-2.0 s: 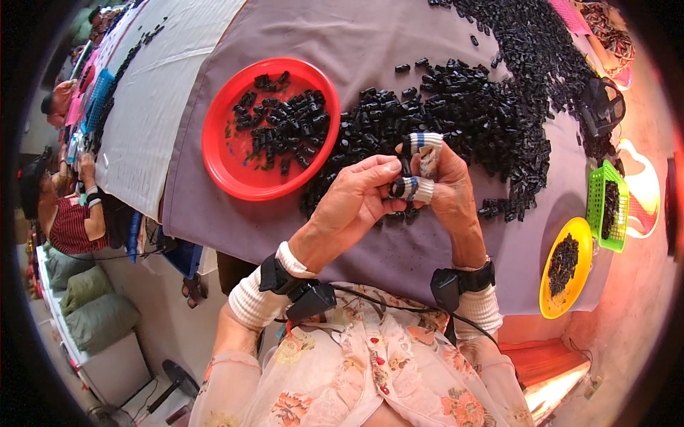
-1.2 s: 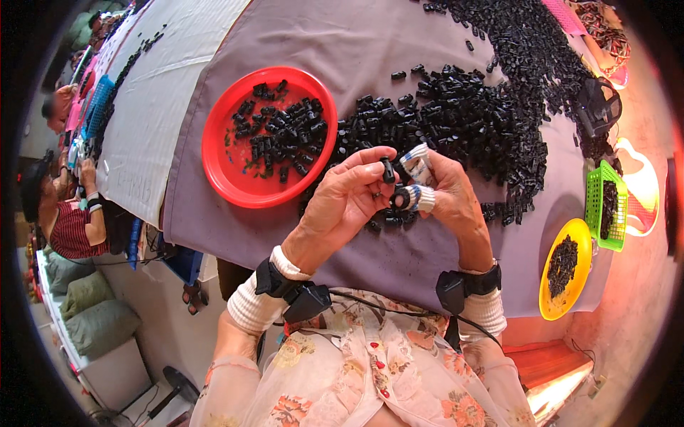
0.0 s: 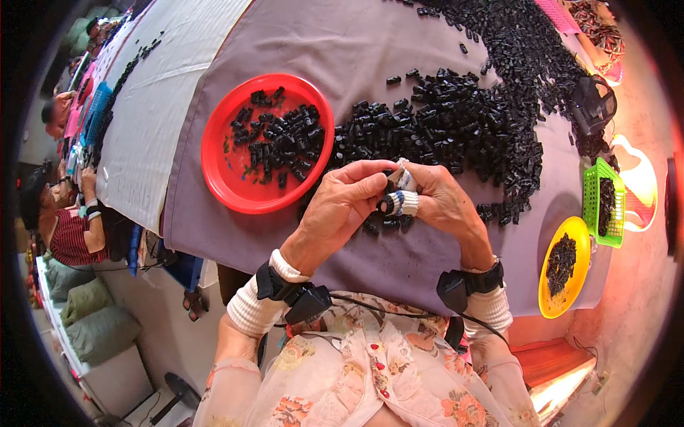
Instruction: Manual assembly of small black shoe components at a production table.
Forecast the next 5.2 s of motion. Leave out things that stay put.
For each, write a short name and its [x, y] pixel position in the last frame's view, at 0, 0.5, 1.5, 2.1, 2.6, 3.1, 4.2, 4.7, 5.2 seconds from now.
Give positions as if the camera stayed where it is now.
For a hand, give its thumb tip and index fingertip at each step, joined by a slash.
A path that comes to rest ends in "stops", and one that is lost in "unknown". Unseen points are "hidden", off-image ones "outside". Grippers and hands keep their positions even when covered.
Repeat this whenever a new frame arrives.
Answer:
small blade with white-wrapped handle: [403, 178] [403, 185] [402, 191] [401, 193] [404, 184] [401, 191] [408, 177] [403, 176] [402, 177]
left hand: [377, 173]/[392, 164] [378, 180]/[392, 172] [380, 187]/[393, 179] [382, 182]/[397, 177] [379, 181]/[395, 173] [381, 180]/[396, 173] [379, 182]/[384, 168] [372, 171]/[387, 164] [375, 175]/[388, 167]
right hand: [383, 203]/[395, 192] [384, 208]/[391, 198] [390, 212]/[395, 202] [384, 217]/[392, 206] [387, 216]/[402, 202] [388, 212]/[397, 207] [387, 203]/[394, 188] stops

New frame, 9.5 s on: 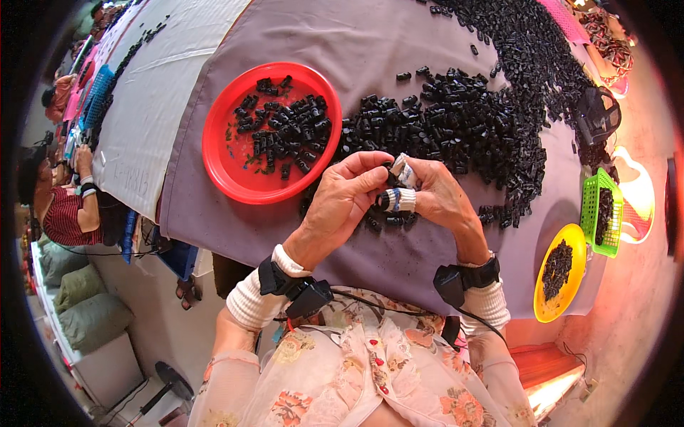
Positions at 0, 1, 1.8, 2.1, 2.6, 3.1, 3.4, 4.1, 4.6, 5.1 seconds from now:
small blade with white-wrapped handle: [403, 171] [411, 173] [450, 166] [443, 167] [413, 156] [406, 157] [402, 162] [404, 169] [403, 174] [400, 177]
small black plastic component: [390, 176] [373, 156] hidden hidden hidden hidden hidden hidden hidden hidden
small black plastic component: hidden hidden hidden hidden [389, 163] [383, 167] [385, 169] [389, 175] [389, 180] [388, 183]
left hand: [378, 167]/[386, 157] [362, 156]/[368, 144] [366, 193]/[369, 181] [372, 191]/[372, 180] [373, 152]/[391, 153] [370, 159]/[389, 149] [372, 162]/[390, 147] [378, 163]/[394, 155] [378, 165]/[394, 161] [380, 168]/[392, 163]
right hand: [385, 199]/[394, 183] [392, 194]/[395, 182] [441, 184]/[430, 165] [435, 186]/[424, 169] [387, 185]/[396, 165] [383, 185]/[393, 167] [387, 189]/[400, 173] [385, 194]/[398, 181] [385, 196]/[396, 186] [384, 200]/[389, 189]

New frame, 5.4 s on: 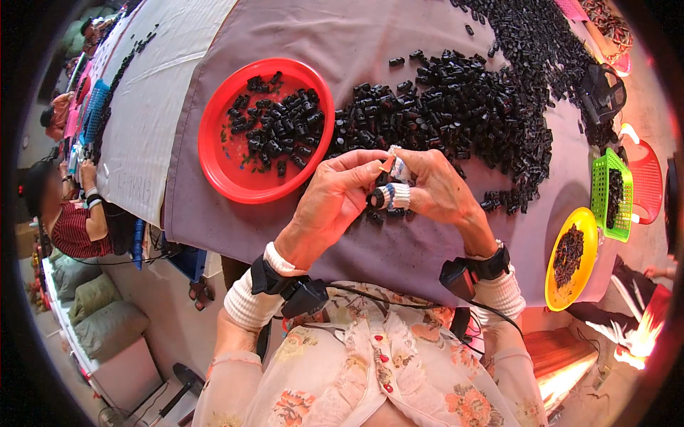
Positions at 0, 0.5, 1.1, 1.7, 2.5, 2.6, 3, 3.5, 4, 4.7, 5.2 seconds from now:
small blade with white-wrapped handle: [395, 168] [400, 170] [400, 170] [409, 165] [402, 166] [401, 170] [421, 155] [417, 161] [423, 162] stops
small black plastic component: [382, 178] [386, 179] [386, 179] [387, 168] [387, 175] [388, 178] [385, 168] [389, 167] [394, 165] stops
right hand: [377, 197]/[393, 182] [380, 198]/[391, 183] [380, 197]/[392, 180] [384, 193]/[396, 179] [384, 195]/[398, 180] [385, 194]/[398, 181] [392, 179]/[402, 156] [390, 185]/[392, 149] [391, 185]/[394, 148] [397, 186]/[394, 147] [397, 187]/[394, 153]

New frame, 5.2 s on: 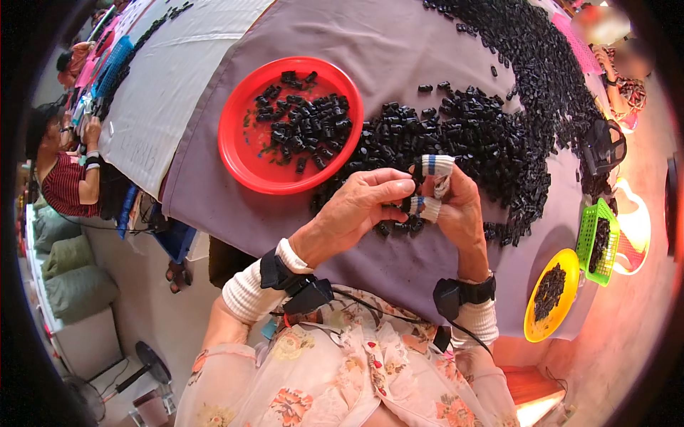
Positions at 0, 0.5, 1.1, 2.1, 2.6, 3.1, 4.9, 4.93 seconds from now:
small blade with white-wrapped handle: [440, 186] [430, 186] [424, 184] [444, 177] [458, 186] [447, 191] [428, 187] [428, 187]
small black plastic component: [417, 186] [411, 185] [402, 182] hidden hidden hidden hidden hidden
left hand: [402, 182]/[413, 181] [406, 182]/[406, 178] [392, 182]/[401, 174] [393, 211]/[397, 198] [398, 181]/[401, 173] [405, 173]/[412, 166] [396, 175]/[413, 168] [396, 175]/[413, 168]
right hand: [412, 203]/[416, 171] [402, 201]/[413, 170] [399, 200]/[408, 169] [425, 188]/[430, 179] [435, 195]/[437, 179] [419, 204]/[424, 185] [412, 204]/[422, 177] [411, 204]/[422, 177]

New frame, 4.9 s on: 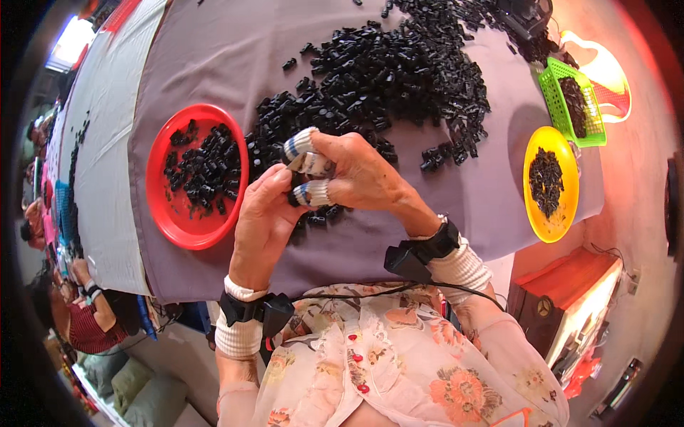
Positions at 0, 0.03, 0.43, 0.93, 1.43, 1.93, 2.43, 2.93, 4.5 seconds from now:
small blade with white-wrapped handle: [313, 164] [313, 165] [319, 158] [326, 149] [311, 150] [324, 144] [310, 159] [328, 146] [323, 154]
small black plastic component: [294, 179] [294, 180] [296, 171] [297, 169] [285, 167] [280, 166] [292, 171] [302, 164] [299, 168]
left hand: [278, 173]/[301, 152] [278, 173]/[301, 152] [276, 168]/[303, 153] [272, 167]/[299, 153] [264, 164]/[281, 157] [263, 166]/[279, 150] [279, 171]/[293, 169] [281, 164]/[302, 160] [288, 171]/[297, 161]
right hand: [306, 191]/[301, 159] [305, 192]/[301, 160] [305, 192]/[296, 157] [306, 185]/[293, 150] [291, 188]/[279, 148] [307, 173]/[295, 139] [297, 193]/[286, 156] [305, 180]/[302, 147] [306, 187]/[298, 149]

